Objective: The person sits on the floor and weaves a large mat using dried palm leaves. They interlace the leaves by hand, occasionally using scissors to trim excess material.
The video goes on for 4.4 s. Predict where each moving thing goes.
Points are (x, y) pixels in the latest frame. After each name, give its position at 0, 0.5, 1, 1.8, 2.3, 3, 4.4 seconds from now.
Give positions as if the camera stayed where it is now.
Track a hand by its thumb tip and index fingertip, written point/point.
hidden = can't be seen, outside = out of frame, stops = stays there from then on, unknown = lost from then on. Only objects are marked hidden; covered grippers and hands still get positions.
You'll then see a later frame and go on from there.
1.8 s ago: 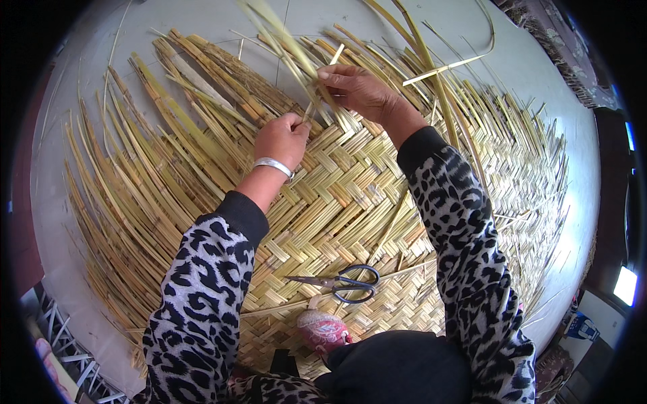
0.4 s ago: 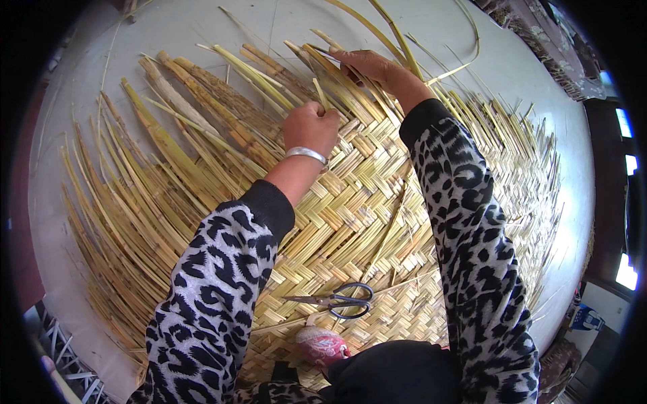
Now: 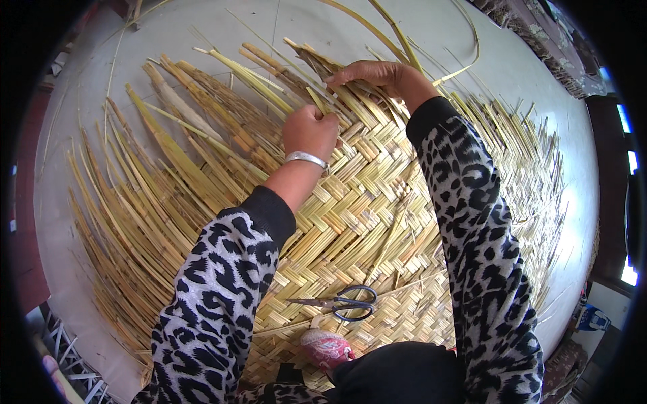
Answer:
blue-handled scissors: (339, 303) (339, 303) (339, 303) (339, 303) (331, 304) (341, 312) (326, 341)
long pale palm leaf strip: (295, 324) (295, 324) (295, 324) (295, 324) (295, 324) (315, 249) (183, 316)
left hand: (333, 115)/(331, 127) (334, 119)/(331, 119) (340, 156)/(339, 139) (305, 337)/(302, 321) (289, 330)/(288, 323) (253, 320)/(248, 317) (131, 268)/(155, 275)
right hand: (327, 83)/(329, 91) (337, 93)/(346, 93) (353, 62)/(365, 50) (441, 89)/(437, 90) (345, 295)/(350, 281) (342, 306)/(348, 300) (274, 350)/(260, 341)

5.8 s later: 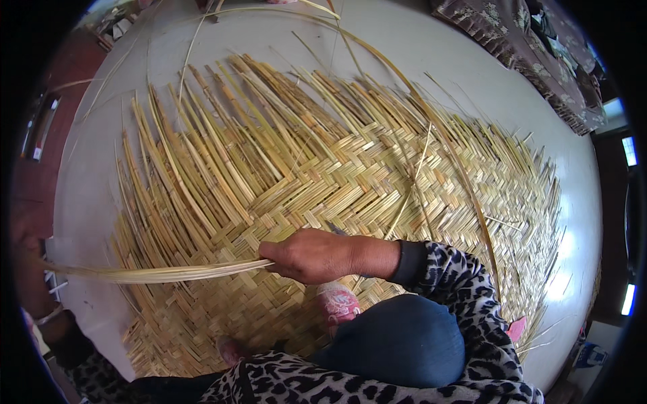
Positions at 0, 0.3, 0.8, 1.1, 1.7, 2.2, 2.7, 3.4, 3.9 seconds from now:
long pale palm leaf strip: (172, 273) (188, 298) (245, 251) (236, 229) (258, 198) (281, 211) (280, 218) (282, 239) (289, 213)
right hand: (275, 273)/(272, 259) (287, 266)/(285, 257) (289, 222)/(284, 218) (261, 206)/(260, 203) (273, 233)/(273, 207) (291, 199)/(281, 205) (300, 195)/(292, 202) (292, 211)/(290, 219) (321, 178)/(313, 182)

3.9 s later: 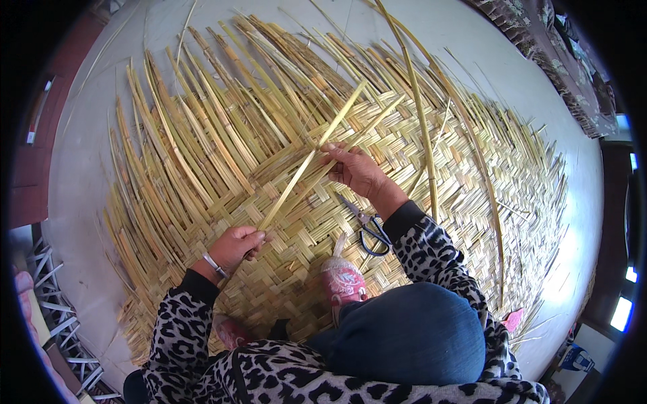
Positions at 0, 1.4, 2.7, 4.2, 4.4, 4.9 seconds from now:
long pale palm leaf strip: (295, 182) (153, 193) (170, 157) (167, 165) (155, 179) (135, 191)
left hand: (262, 232)/(269, 243) (163, 207)/(169, 207) (181, 187)/(174, 191) (177, 183)/(179, 185) (169, 191)/(173, 197) (155, 201)/(164, 198)
right hand: (332, 145)/(323, 150) (215, 151)/(220, 148) (199, 157)/(214, 153) (174, 125)/(169, 149) (171, 143)/(174, 157) (164, 173)/(171, 176)

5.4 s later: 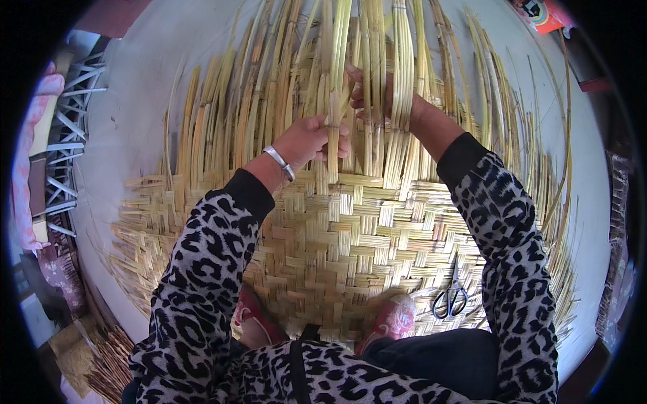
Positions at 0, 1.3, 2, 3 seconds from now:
long pale palm leaf strip: (342, 113) (427, 164) (435, 165) (429, 161)
left hand: (341, 130)/(344, 132) (311, 148)/(300, 148) (308, 151)/(299, 152) (315, 155)/(303, 153)
right hand: (353, 69)/(346, 89) (474, 173)/(465, 168) (480, 172)/(472, 169) (475, 166)/(477, 165)

